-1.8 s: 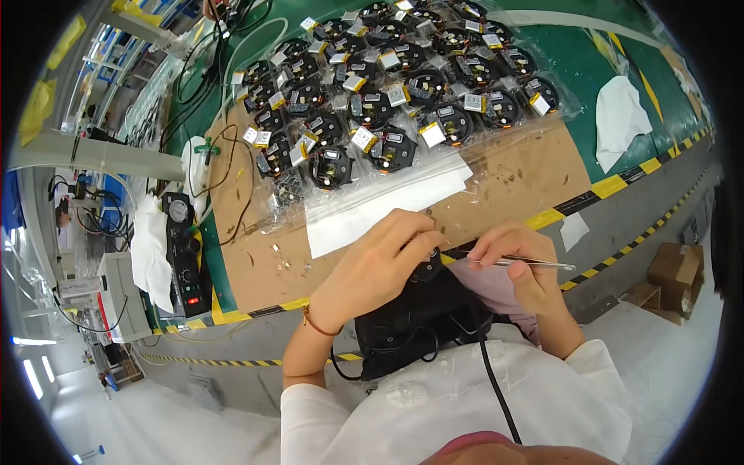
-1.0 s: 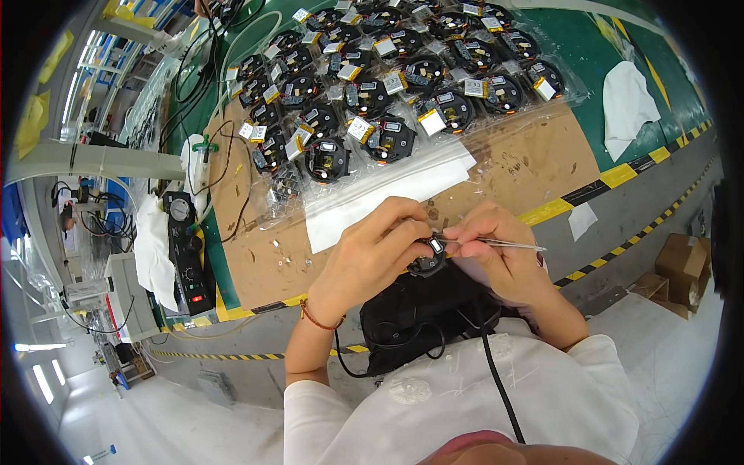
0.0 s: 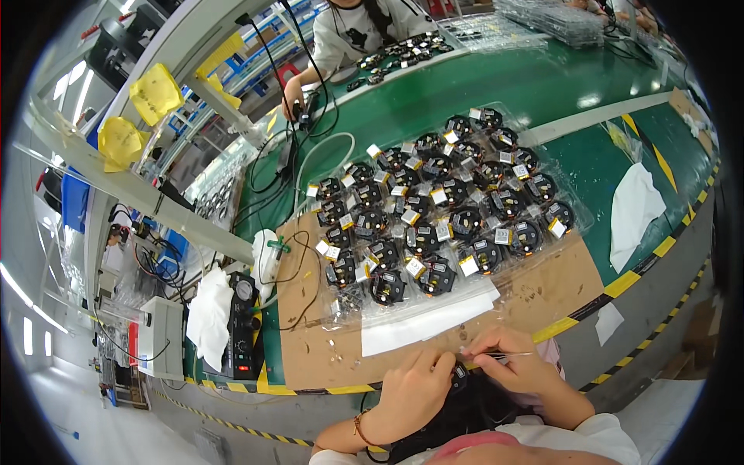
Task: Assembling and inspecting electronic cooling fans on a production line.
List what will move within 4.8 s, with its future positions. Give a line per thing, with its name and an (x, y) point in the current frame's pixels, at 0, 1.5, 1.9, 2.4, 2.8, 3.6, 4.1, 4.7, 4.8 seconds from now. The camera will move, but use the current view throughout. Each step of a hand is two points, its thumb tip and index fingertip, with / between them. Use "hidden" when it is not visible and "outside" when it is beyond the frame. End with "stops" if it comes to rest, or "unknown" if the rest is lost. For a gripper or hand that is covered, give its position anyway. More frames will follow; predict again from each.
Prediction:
metal tweezers: (500, 355) (504, 357) (498, 355) (502, 358) (499, 370) (496, 365) (497, 356) (495, 364) (494, 364)
round black module with battery: (457, 375) (451, 369) (449, 370) (448, 372) (445, 374) (444, 373) stops
left hand: (451, 376)/(450, 366) (436, 370)/(441, 359) (437, 372)/(442, 361) (436, 376)/(440, 368) (434, 375)/(436, 372) (430, 378)/(436, 370) (430, 379)/(436, 373) (429, 371)/(430, 370) (429, 371)/(430, 370)
right hand: (477, 359)/(475, 354) (471, 373)/(478, 361) (471, 366)/(469, 355) (471, 372)/(477, 362) (467, 375)/(467, 365) (462, 380)/(466, 362) (466, 371)/(471, 355) stops

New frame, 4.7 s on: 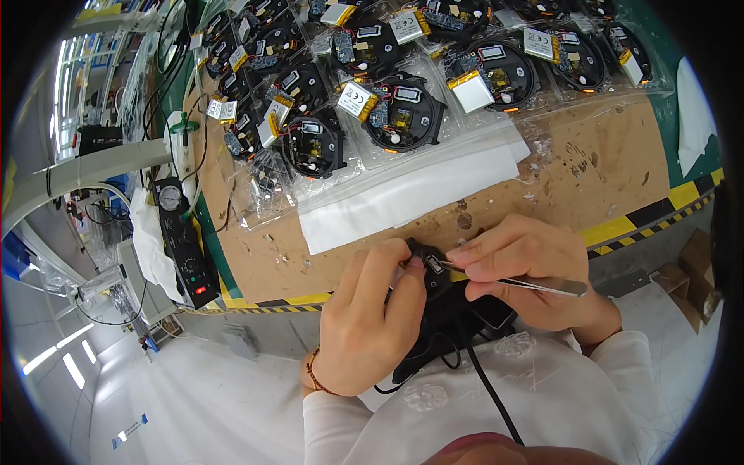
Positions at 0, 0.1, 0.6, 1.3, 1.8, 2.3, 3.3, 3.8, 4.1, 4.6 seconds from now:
metal tweezers: (517, 280) (514, 279) (511, 284) (504, 287) (546, 261) (555, 248) (546, 236) (551, 238) (558, 247) (509, 271)
round black module with battery: (427, 267) (427, 266) (425, 269) (420, 272) (425, 270) (247, 202) (261, 189) stops
round black module with battery: (243, 133) (243, 133) (243, 133) (243, 133) (243, 133) (243, 133) (254, 124) (182, 345) (409, 325) (428, 272)
left hand: (408, 270)/(410, 272) (409, 271)/(410, 274) (409, 270)/(414, 266) (413, 287)/(413, 275) (433, 288)/(416, 266) (283, 208)/(228, 186) (243, 136)/(217, 119) (156, 310)/(158, 236) (407, 295)/(417, 282) (421, 267)/(414, 250)
right hand: (470, 289)/(476, 271) (469, 283)/(474, 267) (462, 295)/(468, 275) (462, 295)/(467, 272) (515, 279)/(530, 252) (542, 265)/(553, 231) (528, 246)/(542, 227) (522, 244)/(533, 225) (526, 252)/(540, 228) (464, 283)/(471, 267)

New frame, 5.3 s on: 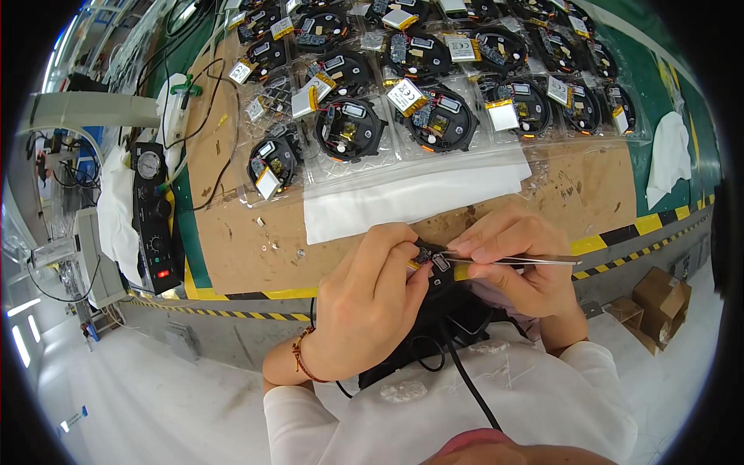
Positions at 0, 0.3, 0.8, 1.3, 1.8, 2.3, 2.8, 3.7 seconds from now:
metal tweezers: (511, 259) (512, 261) (512, 256) (510, 249) (504, 246) (511, 259) (510, 260) (517, 253)
left hand: (416, 272)/(411, 253) (418, 272)/(414, 251) (415, 266)/(418, 255) (418, 268)/(421, 257) (423, 274)/(420, 262) (416, 267)/(413, 259) (419, 268)/(416, 274) (428, 300)/(426, 272)
right hand: (468, 271)/(476, 256) (471, 275)/(482, 263) (471, 272)/(482, 260) (472, 266)/(477, 253) (467, 256)/(465, 242) (463, 271)/(466, 250) (461, 275)/(467, 253) (475, 264)/(484, 247)

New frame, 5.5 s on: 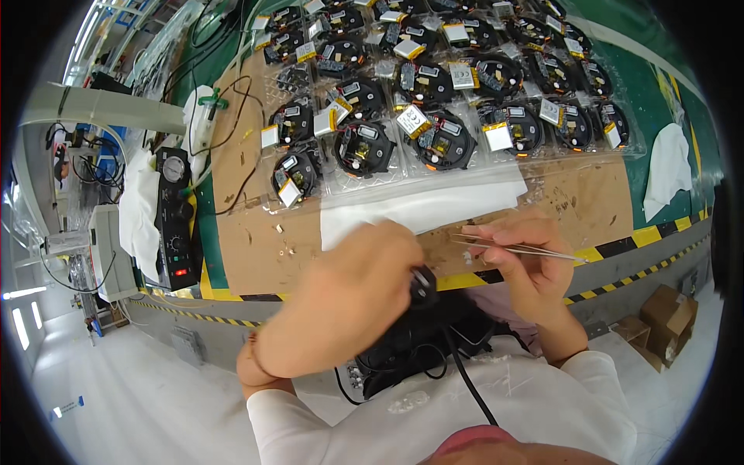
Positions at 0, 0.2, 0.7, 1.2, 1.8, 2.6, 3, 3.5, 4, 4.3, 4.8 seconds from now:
metal tweezers: (518, 248) (523, 258) (510, 276) (505, 275) (501, 272) (501, 277) (498, 280) (535, 250) (515, 248) stops
round black module with battery: (418, 286) (434, 278) (432, 279) (434, 280) (435, 277) (437, 281) (433, 286) (341, 211) (286, 77) stops
round black module with battery: (282, 46) (282, 46) (282, 46) (282, 46) (282, 46) (282, 46) (282, 46) (282, 46) (282, 46) (287, 45) (234, 34)
left hand: (376, 259)/(389, 234) (423, 283)/(436, 255) (413, 277)/(424, 260) (412, 282)/(424, 262) (413, 291)/(421, 273) (426, 292)/(416, 291) (429, 304)/(422, 279) (367, 232)/(321, 194) (292, 58)/(260, 68) (283, 47)/(259, 61) (220, 49)/(205, 39)
right hand: (491, 254)/(496, 240) (491, 261)/(499, 243) (468, 281)/(477, 265) (467, 283)/(468, 268) (455, 285)/(464, 267) (452, 291)/(463, 270) (453, 288)/(462, 269) (499, 257)/(512, 239) (481, 250)/(491, 235) stops

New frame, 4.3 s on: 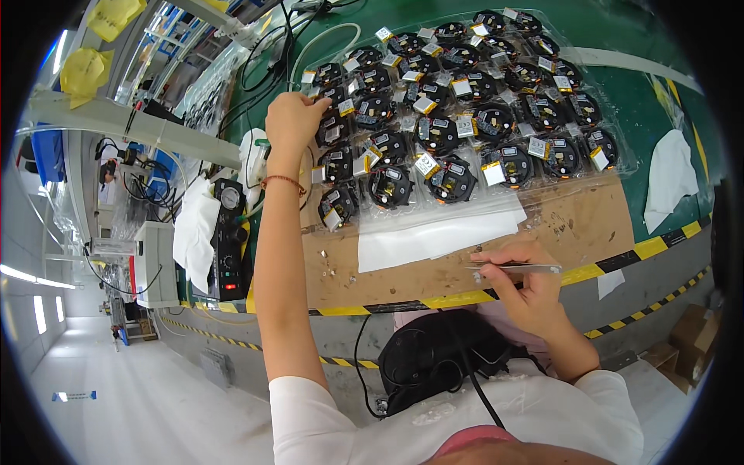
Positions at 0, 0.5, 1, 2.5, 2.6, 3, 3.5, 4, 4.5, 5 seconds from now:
metal tweezers: (516, 269) (517, 269) (522, 267) (528, 274) (527, 276) (508, 286) (512, 292) (504, 284) (504, 285) (508, 293)
round black module with battery: (330, 99) (289, 91) (446, 296) (484, 290) (485, 291) (454, 287) (452, 295) stops
left hand: (327, 99)/(307, 110) (278, 102)/(264, 91) (438, 293)/(442, 275) (461, 306)/(453, 290) (461, 306)/(453, 290) (445, 298)/(447, 284) (436, 296)/(439, 286) (435, 299)/(444, 289) (437, 300)/(447, 291) (439, 304)/(440, 291)
right hand: (490, 270)/(496, 258) (489, 270)/(495, 259) (492, 273)/(497, 257) (495, 282)/(503, 274) (494, 283)/(502, 274) (479, 291)/(484, 281) (472, 301)/(478, 289) (471, 297)/(479, 282) (471, 293)/(469, 274) (472, 301)/(480, 289)

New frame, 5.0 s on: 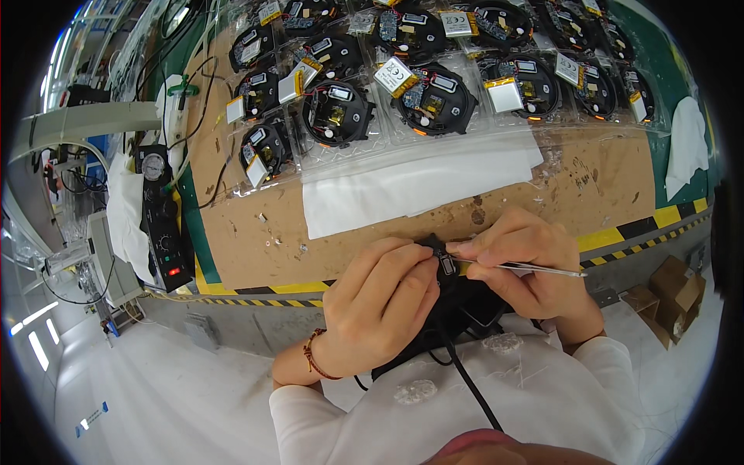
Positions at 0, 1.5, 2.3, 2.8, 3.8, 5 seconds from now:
metal tweezers: (518, 267) (540, 234) (542, 224) (543, 235) (513, 239) (512, 265)
round black module with battery: (439, 263) (268, 10) (245, 11) stops
round black module with battery: outside outside outside (434, 256) (445, 240) (432, 255)
left hand: (421, 273)/(423, 260) outside/(251, 2) outside (416, 258)/(428, 234) (427, 236)/(425, 218) (414, 254)/(416, 240)
right hand: (468, 275)/(480, 263) (509, 230)/(520, 219) (516, 218)/(524, 207) (503, 233)/(522, 216) (481, 239)/(492, 232) (471, 271)/(474, 252)

